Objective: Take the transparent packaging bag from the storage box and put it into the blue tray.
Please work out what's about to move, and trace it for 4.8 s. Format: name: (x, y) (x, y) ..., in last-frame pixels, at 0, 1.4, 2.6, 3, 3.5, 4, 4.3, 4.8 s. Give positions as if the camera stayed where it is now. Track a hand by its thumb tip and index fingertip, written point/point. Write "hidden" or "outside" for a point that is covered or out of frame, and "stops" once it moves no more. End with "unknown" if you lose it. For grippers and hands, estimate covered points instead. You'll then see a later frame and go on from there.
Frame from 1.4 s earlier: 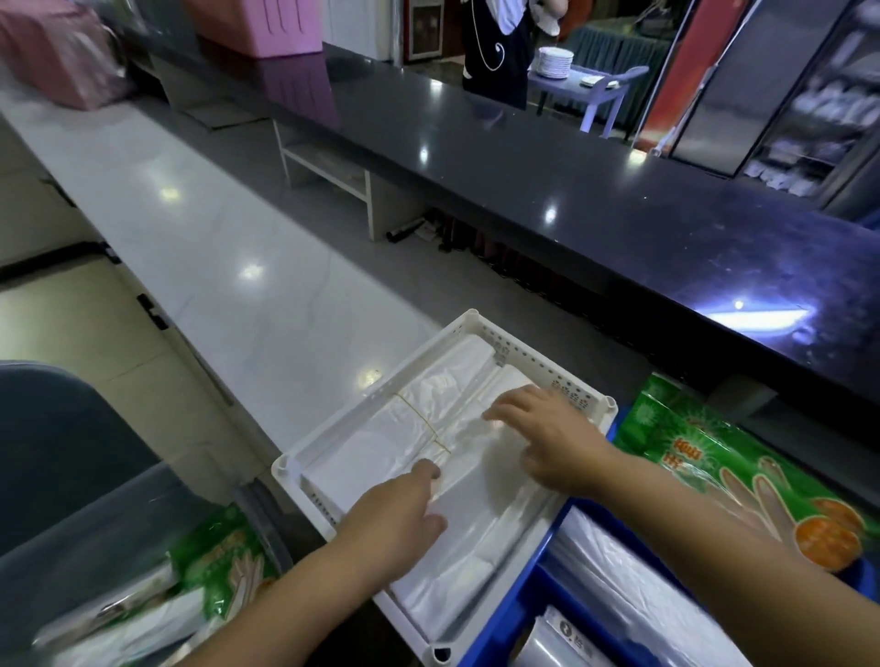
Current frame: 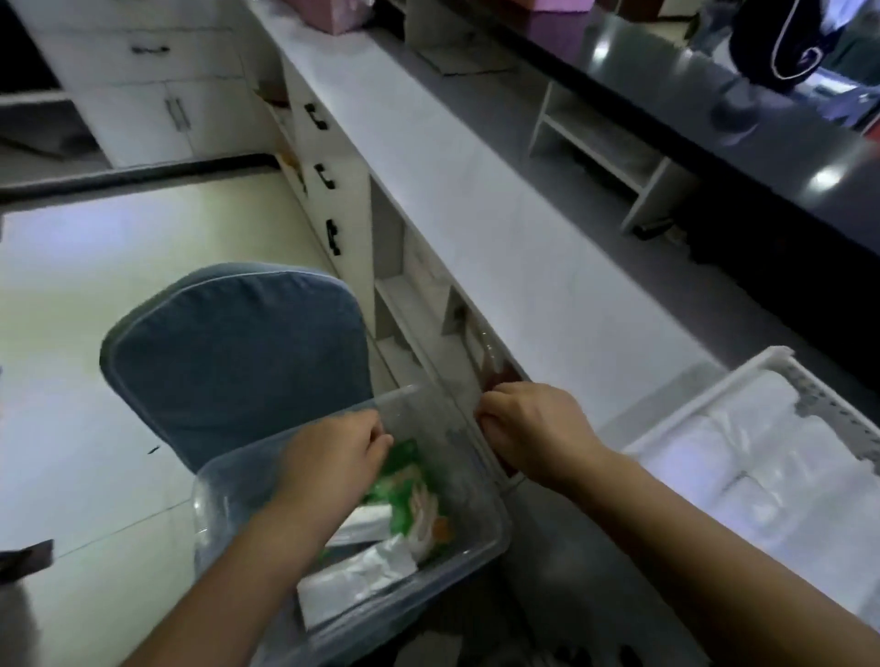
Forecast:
bundle of transparent packaging bags: (357, 524) (305, 533) (203, 483) (201, 479) (200, 451) (330, 445) (491, 553) outside
bundle of transparent packaging bags: (357, 580) (357, 580) (343, 589) (332, 567) (279, 443) (386, 452) (511, 537) outside
left hand: (391, 429)/(380, 443) (217, 522)/(223, 524) (201, 489)/(202, 497) (201, 485)/(201, 495) (211, 438)/(223, 458) (363, 465)/(359, 436) (492, 546)/(507, 535) outside
right hand: (485, 413)/(478, 419) (339, 530)/(342, 520) (345, 561)/(340, 540) (332, 550)/(335, 542) (268, 440)/(268, 453) (398, 435)/(403, 429) (543, 539)/(583, 440) outside

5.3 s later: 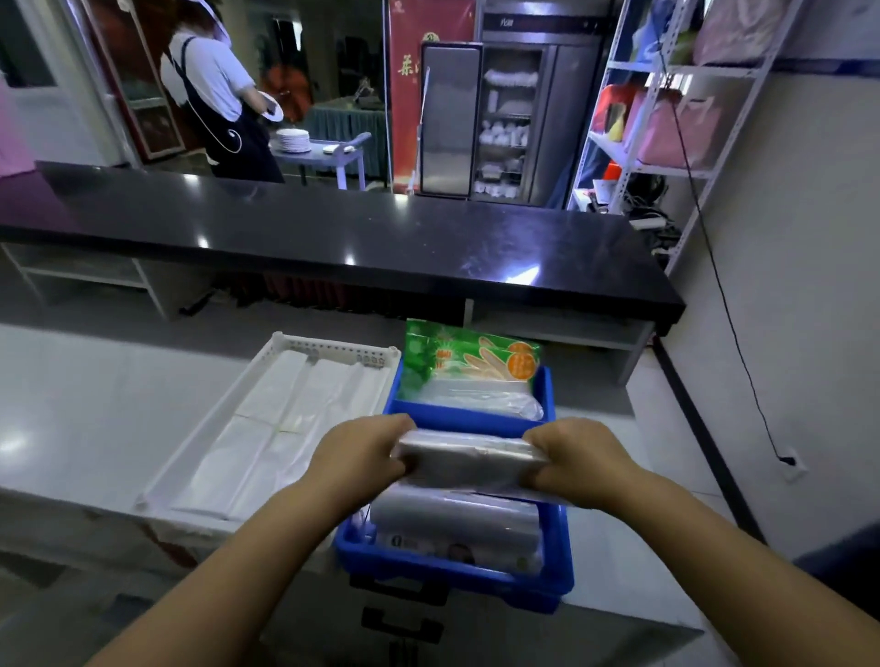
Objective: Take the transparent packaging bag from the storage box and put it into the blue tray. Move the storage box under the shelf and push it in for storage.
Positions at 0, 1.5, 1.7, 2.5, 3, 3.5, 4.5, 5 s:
bundle of transparent packaging bags: (470, 468) (546, 413) (539, 402) (467, 483) (470, 454) (456, 453) (478, 437) (478, 437)
bundle of transparent packaging bags: (470, 448) (549, 395) (544, 385) (463, 465) (469, 441) (457, 442) (481, 422) (481, 422)
left hand: (416, 454)/(413, 438) (457, 437)/(444, 447) (441, 441)/(436, 447) (435, 450)/(438, 454) (431, 428)/(438, 425) (397, 441)/(405, 426) outside outside
right hand: (517, 475)/(526, 464) (553, 399)/(561, 392) (548, 391)/(557, 385) (475, 452)/(490, 441) (482, 409)/(484, 412) (487, 419)/(487, 417) outside outside

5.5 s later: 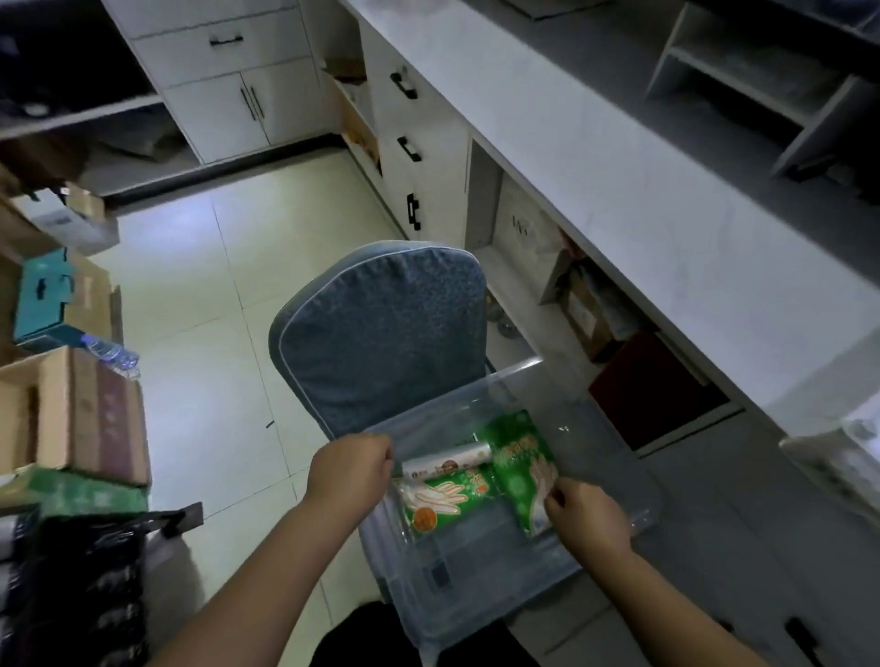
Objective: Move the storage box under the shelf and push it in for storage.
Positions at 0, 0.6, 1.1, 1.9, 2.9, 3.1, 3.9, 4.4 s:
clear plastic storage box: (502, 495) (483, 515) (483, 539) outside outside outside outside outside
left hand: (384, 451)/(388, 454) (425, 400)/(431, 394) (466, 424)/(459, 413) outside outside unknown
right hand: (554, 496)/(565, 513) (535, 568)/(544, 571) (539, 622)/(544, 633) outside unknown

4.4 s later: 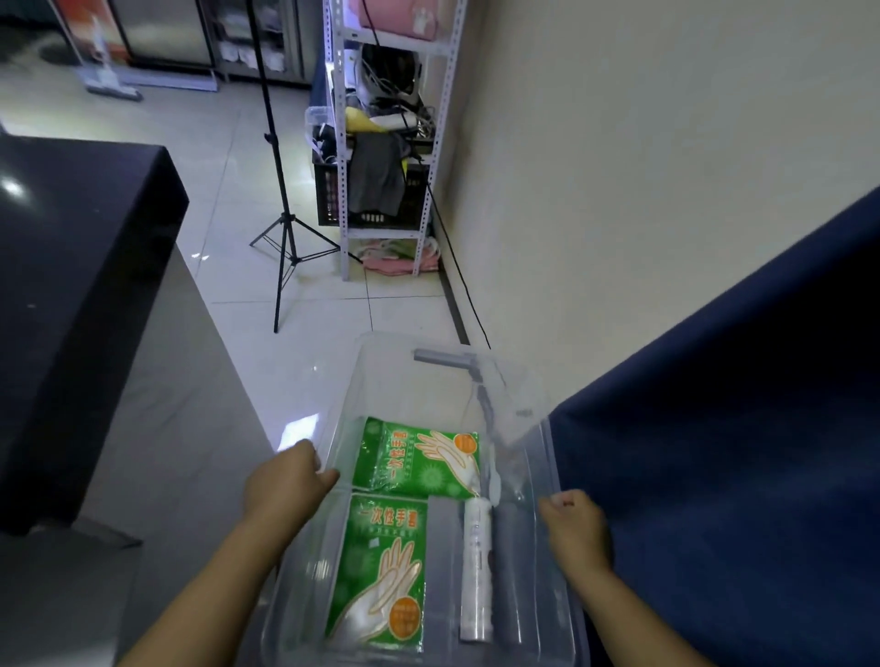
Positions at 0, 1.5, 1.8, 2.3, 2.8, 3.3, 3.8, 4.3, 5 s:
clear plastic storage box: (429, 516) (332, 227) (301, 207) (218, 175) (101, 138) (84, 98) (94, 57) (128, 44) (226, 77)
left hand: (334, 468)/(312, 473) (255, 204)/(247, 208) (232, 186)/(224, 188) (143, 162)/(136, 166) outside outside (16, 20)/(2, 17) (75, 5)/(66, 6) (194, 46)/(188, 44)
right hand: (544, 505)/(551, 518) (382, 187)/(388, 187) (344, 167)/(349, 171) (252, 128)/(257, 130) (141, 94)/(147, 97) (129, 67)/(133, 67) (134, 31)/(134, 31) (162, 24)/(160, 23) (251, 70)/(253, 71)

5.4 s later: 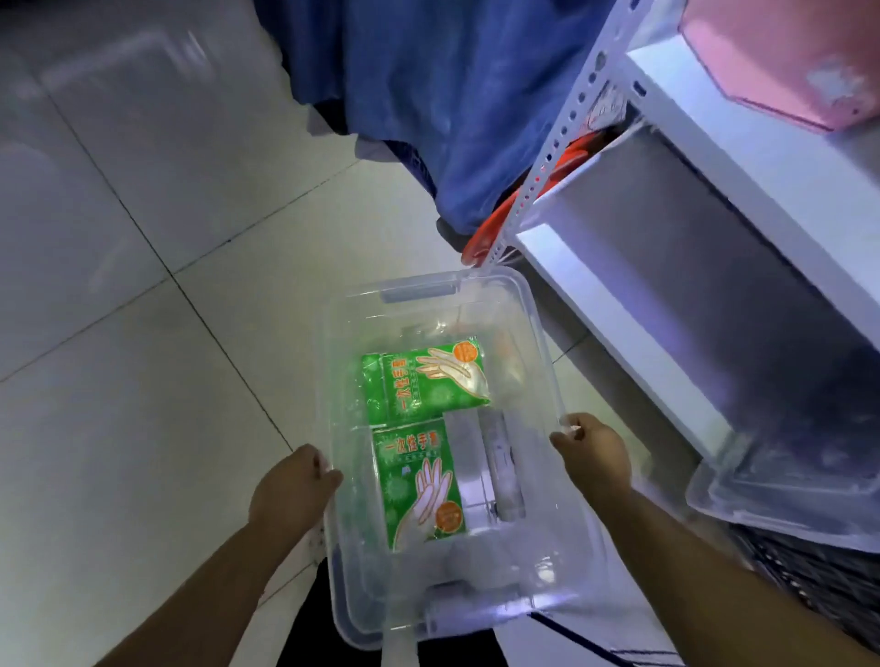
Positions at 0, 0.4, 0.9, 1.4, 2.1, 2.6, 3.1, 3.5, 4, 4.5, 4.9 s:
clear plastic storage box: (457, 454) (443, 401) (447, 390) (454, 387) stops
clear plastic box lid: (784, 481) (784, 481) (784, 481) (784, 481) (676, 373) (475, 378) (458, 378) (464, 378) (464, 390) (452, 391) (468, 407)
left hand: (334, 471)/(322, 477) (363, 426)/(349, 432) (366, 428)/(362, 420) (549, 397)/(559, 388) (593, 424)/(601, 410) (473, 391)/(462, 380) (391, 398)/(382, 399) (365, 320)/(380, 282) (377, 316)/(374, 281) (344, 310)/(354, 289) (383, 321)/(372, 311)
right hand: (557, 434)/(561, 427) (526, 391)/(532, 384) (551, 392)/(545, 383) outside (634, 484)/(660, 487) (451, 542)/(486, 512) (396, 501)/(425, 478) (383, 499)/(408, 480) (416, 497)/(434, 503) (428, 524)/(440, 535) (482, 534)/(484, 548)

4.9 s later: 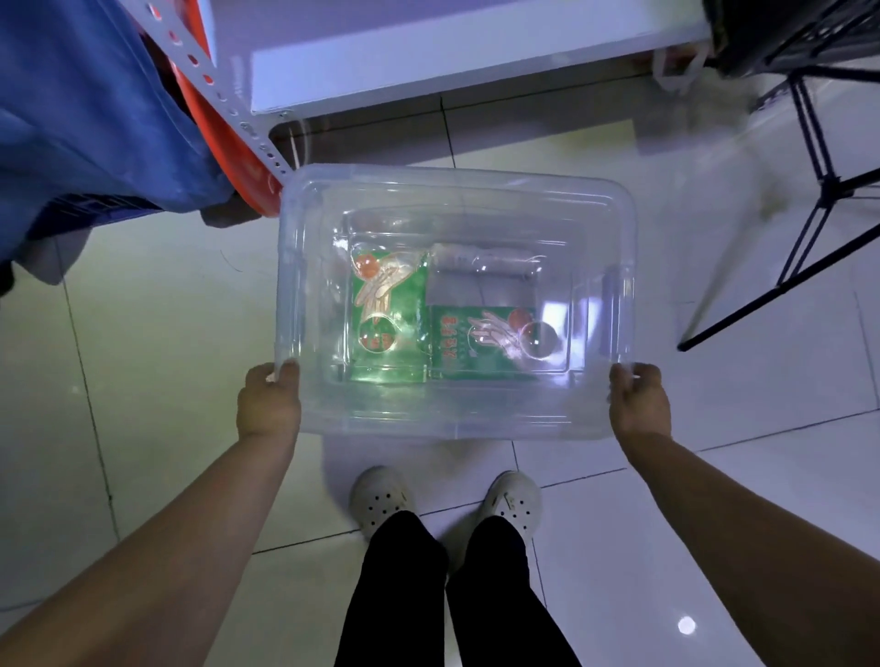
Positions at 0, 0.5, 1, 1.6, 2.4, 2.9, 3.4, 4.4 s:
clear plastic storage box: (454, 309) (454, 309) (461, 310) (476, 320) outside outside hidden outside
clear plastic box lid: (457, 300) (466, 309) (450, 305) (445, 312) (535, 186) (552, 120) (484, 24) outside
left hand: (289, 362)/(270, 367) (319, 307)/(286, 306) (300, 301)/(291, 294) (299, 310)/(282, 319) outside outside outside outside
right hand: (616, 365)/(628, 368) (610, 325)/(622, 342) (601, 322)/(616, 334) (621, 325)/(626, 336) outside outside outside outside

